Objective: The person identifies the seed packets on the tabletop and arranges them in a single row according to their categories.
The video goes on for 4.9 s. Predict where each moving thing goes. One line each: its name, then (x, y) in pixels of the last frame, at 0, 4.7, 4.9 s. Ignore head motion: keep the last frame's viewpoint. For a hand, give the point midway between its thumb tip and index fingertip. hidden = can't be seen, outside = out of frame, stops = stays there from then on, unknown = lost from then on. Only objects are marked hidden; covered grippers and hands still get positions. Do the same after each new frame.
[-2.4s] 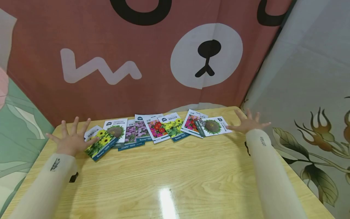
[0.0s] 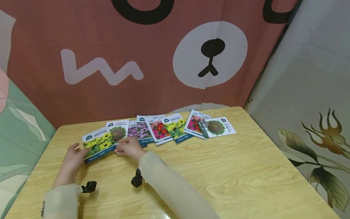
yellow flower seed packet: (99, 144) (79, 180) (77, 181)
left hand: (83, 145) (66, 160) (72, 152)
right hand: (117, 145) (110, 170) (120, 161)

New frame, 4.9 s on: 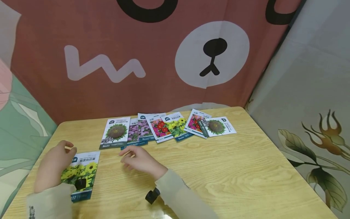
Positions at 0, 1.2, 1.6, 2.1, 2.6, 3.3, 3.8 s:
yellow flower seed packet: (178, 127) (178, 127) (176, 125) (178, 125) (177, 124) (175, 122) (168, 127)
left hand: (74, 148) (163, 130) (172, 133) (174, 133) (176, 134) (173, 133) (164, 136)
right hand: (121, 158) (183, 132) (181, 136) (181, 138) (182, 139) (183, 132) (183, 131)

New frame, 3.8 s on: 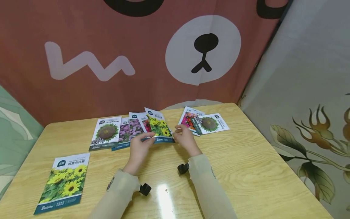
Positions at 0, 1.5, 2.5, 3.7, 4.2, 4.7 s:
yellow flower seed packet: (159, 127) (143, 151) (115, 169) (99, 178) stops
left hand: (156, 136) (130, 149) (99, 163) unknown
right hand: (175, 130) (157, 142) (132, 160) (115, 171) stops

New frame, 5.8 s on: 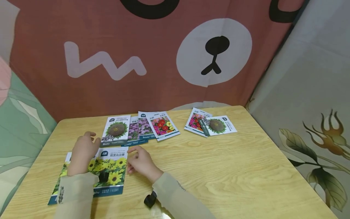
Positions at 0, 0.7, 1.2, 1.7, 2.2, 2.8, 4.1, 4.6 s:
white sunflower head seed packet: (116, 131) (116, 131) (116, 130) (116, 131) (113, 128) (117, 121) (141, 148) (141, 165)
left hand: (96, 138) (100, 134) (102, 134) (100, 133) (100, 131) (104, 128) (126, 144) (127, 151)
right hand: (128, 156) (128, 138) (128, 136) (128, 136) (127, 137) (133, 131) (156, 140) (154, 150)

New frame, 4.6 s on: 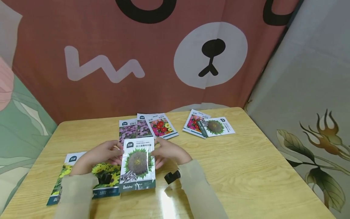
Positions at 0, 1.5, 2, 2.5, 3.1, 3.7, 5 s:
white sunflower head seed packet: (138, 164) (136, 172) stops
left hand: (125, 151) (124, 161) (122, 161) (123, 158) (124, 149) (147, 132) (199, 132)
right hand: (151, 151) (150, 161) (150, 162) (150, 162) (154, 156) (170, 141) (228, 122)

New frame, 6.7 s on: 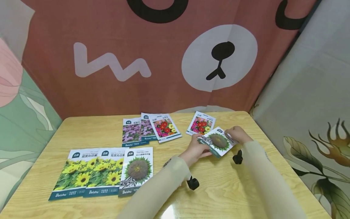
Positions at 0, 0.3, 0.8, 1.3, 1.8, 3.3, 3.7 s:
white sunflower head seed packet: (218, 142) (214, 142) (201, 136) (192, 143) (181, 155) (165, 168) (166, 169)
left hand: (207, 142) (202, 144) (190, 142) (177, 150) (167, 160) (152, 165) (153, 166)
right hand: (229, 134) (226, 129) (219, 126) (207, 126) (194, 133) (178, 153) (178, 153)

